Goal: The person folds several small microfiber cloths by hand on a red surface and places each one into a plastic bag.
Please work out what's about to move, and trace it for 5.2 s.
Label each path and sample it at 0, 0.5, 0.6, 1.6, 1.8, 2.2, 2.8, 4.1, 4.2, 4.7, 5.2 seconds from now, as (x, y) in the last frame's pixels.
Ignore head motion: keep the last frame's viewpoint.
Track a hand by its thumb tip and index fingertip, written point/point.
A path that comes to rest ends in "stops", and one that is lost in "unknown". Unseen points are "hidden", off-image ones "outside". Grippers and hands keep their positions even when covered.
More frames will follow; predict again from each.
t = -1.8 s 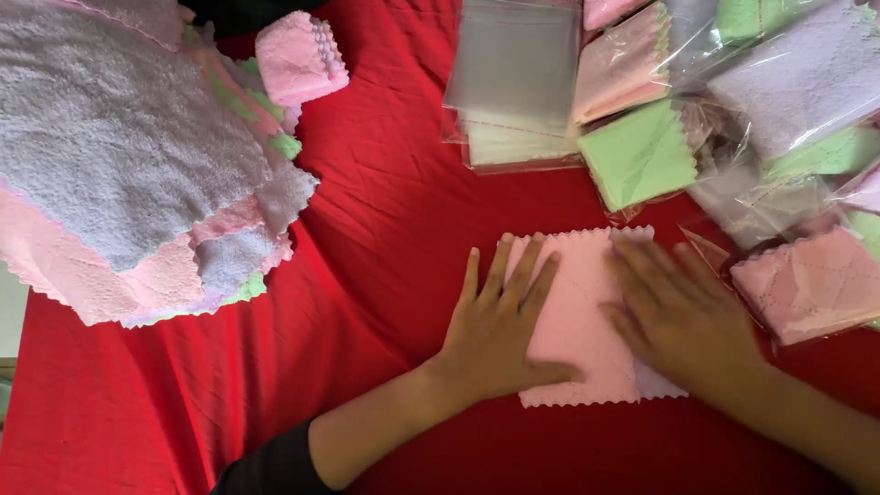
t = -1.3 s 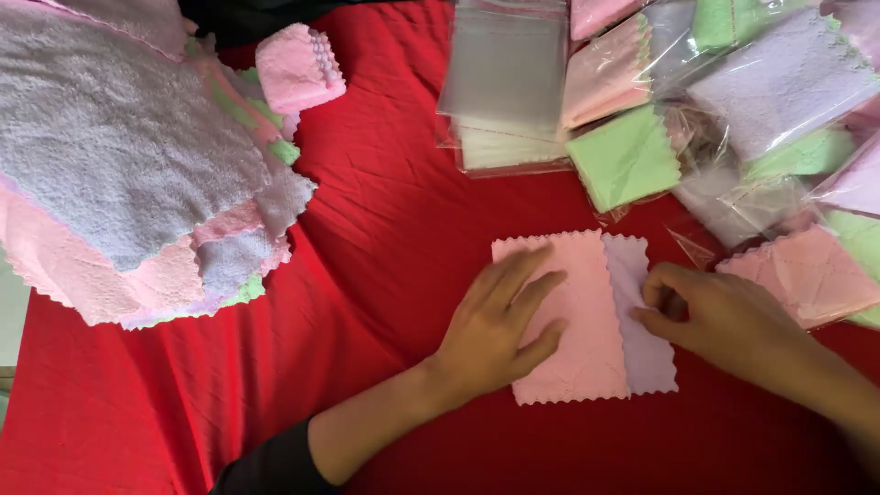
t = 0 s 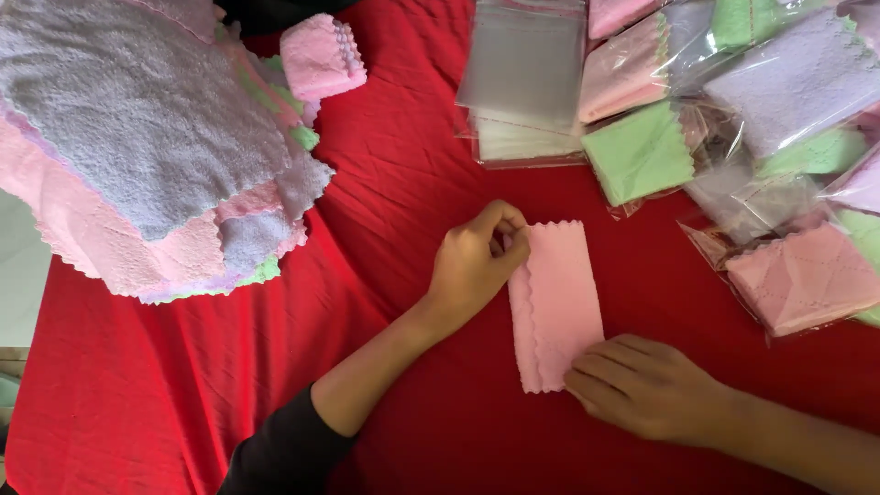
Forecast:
pink and lilac microfiber cloth: (555, 307) (550, 310) (553, 309) (560, 303) (553, 299) (550, 293) (549, 299) (548, 298) (548, 299) (588, 291) (676, 229)
clear plastic bag: hidden hidden hidden hidden hidden hidden hidden (506, 289) (512, 320) (536, 320) (547, 331)
left hand: (518, 239)/(518, 235) (574, 308)/(595, 282) (573, 322)/(591, 257) (535, 371)/(518, 327) (521, 305)/(512, 285) (558, 364)/(578, 307) (543, 354)/(567, 297) (490, 272)/(509, 261) (501, 292)/(517, 275) (520, 304)/(532, 289) (543, 322)/(549, 294)
right hand: (575, 390)/(571, 383) (571, 401)/(557, 391) (578, 430)/(559, 408) (597, 320)/(583, 317) (590, 297)/(598, 280) (583, 286)/(591, 283) (546, 147)/(552, 150) (559, 245)/(548, 230) (552, 263)/(543, 245) (589, 284)/(589, 266) (677, 257)/(738, 143)

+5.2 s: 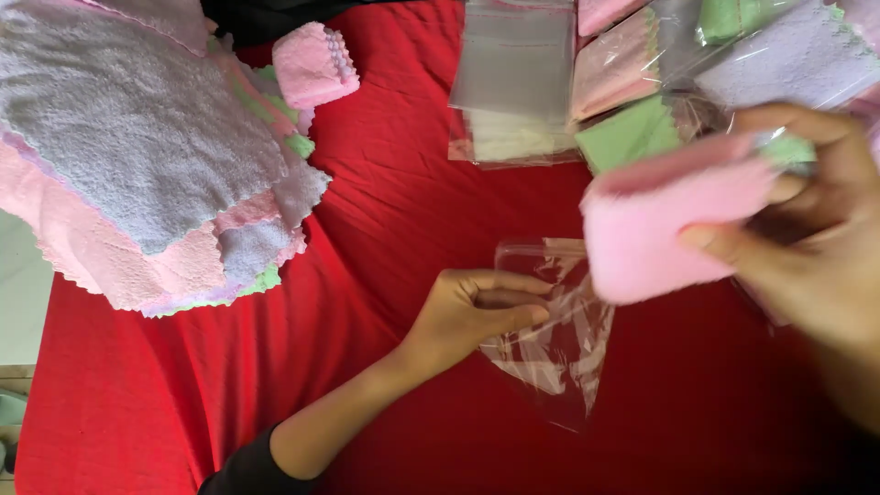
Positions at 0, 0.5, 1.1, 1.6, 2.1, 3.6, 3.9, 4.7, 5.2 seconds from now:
pink and lilac microfiber cloth: (674, 220) (608, 224) (595, 246) (602, 266) (580, 287) (542, 226) (516, 258) (560, 348) (534, 324)
clear plastic bag: (550, 327) (540, 338) (533, 320) (534, 321) (535, 334) (510, 224) (540, 256) (572, 329) (532, 297)
left hand: (545, 319)/(550, 291) (545, 322)/(555, 290) (537, 308)/(551, 284) (541, 309)/(561, 285) (548, 318)/(553, 313) (486, 248)/(500, 234) (525, 293)/(519, 284) (522, 296)/(527, 268) (512, 277)/(483, 279)
right hand: (676, 248)/(731, 133) (631, 249)/(666, 159) (623, 258)/(621, 169) (616, 281)/(601, 194) (560, 307)/(556, 225) (580, 238)/(588, 226) (557, 273)/(572, 242) (591, 335)/(568, 327) (589, 274)/(569, 246)

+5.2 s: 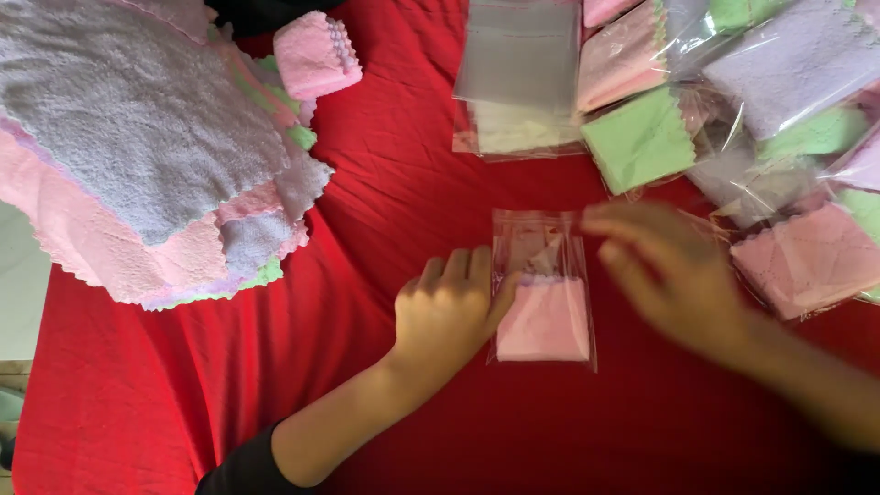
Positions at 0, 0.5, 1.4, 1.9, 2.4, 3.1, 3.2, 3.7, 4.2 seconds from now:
pink and lilac microfiber cloth: (543, 319) (553, 314) (840, 187) (849, 196) stops
clear plastic bag: (542, 292) (544, 282) (848, 179) (847, 189) stops
lavender and green microfiber cloth: (135, 113) (135, 113) (135, 113) (135, 113) (117, 110) (73, 89) (103, 106) (176, 142) (448, 239)
left hand: (518, 272)/(489, 274) (553, 324)/(532, 259) (561, 337)/(555, 264) (521, 296)/(499, 229) (246, 149)/(247, 131) (53, 151)/(71, 162) (142, 164)/(162, 178) (320, 189)/(324, 191) (503, 263)/(505, 262)
right hand: (596, 269)/(576, 241) (571, 307)/(559, 247) (858, 203)/outside (565, 317)/(553, 277) (560, 325)/(540, 283) (562, 324)/(541, 277) (561, 324)/(540, 277) (559, 321)/(538, 276) (563, 309)/(546, 281)

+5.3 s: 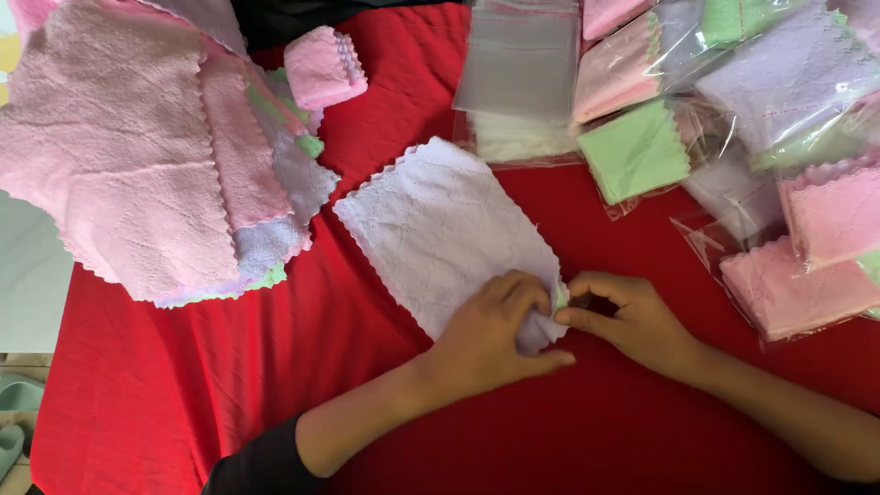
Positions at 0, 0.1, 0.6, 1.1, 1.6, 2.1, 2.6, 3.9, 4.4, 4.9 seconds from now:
lavender and green microfiber cloth: (451, 241) (452, 239) (458, 250) (318, 185) (184, 183) (172, 189) stops
pink and lilac microfiber cloth: hidden hidden hidden (479, 262) (475, 262) (512, 249) (528, 235) (543, 316) (582, 311) (597, 317)
left hand: (563, 347)/(543, 315) (552, 330)/(542, 314) (525, 291)/(538, 309) (213, 141)/(209, 111) (142, 145)/(69, 149) (410, 262)/(430, 242) (406, 261)/(436, 258) (434, 281)/(402, 297) (533, 284)/(533, 257) (599, 309)/(617, 287)
right hand: (561, 311)/(564, 316) (560, 312)/(566, 317) (563, 307)/(568, 304) (583, 290)/(579, 260) (583, 280)/(579, 248) (597, 289)/(590, 263) (628, 299)/(619, 291) (598, 297)/(603, 226) (614, 284)/(607, 222) (626, 284)/(623, 224)

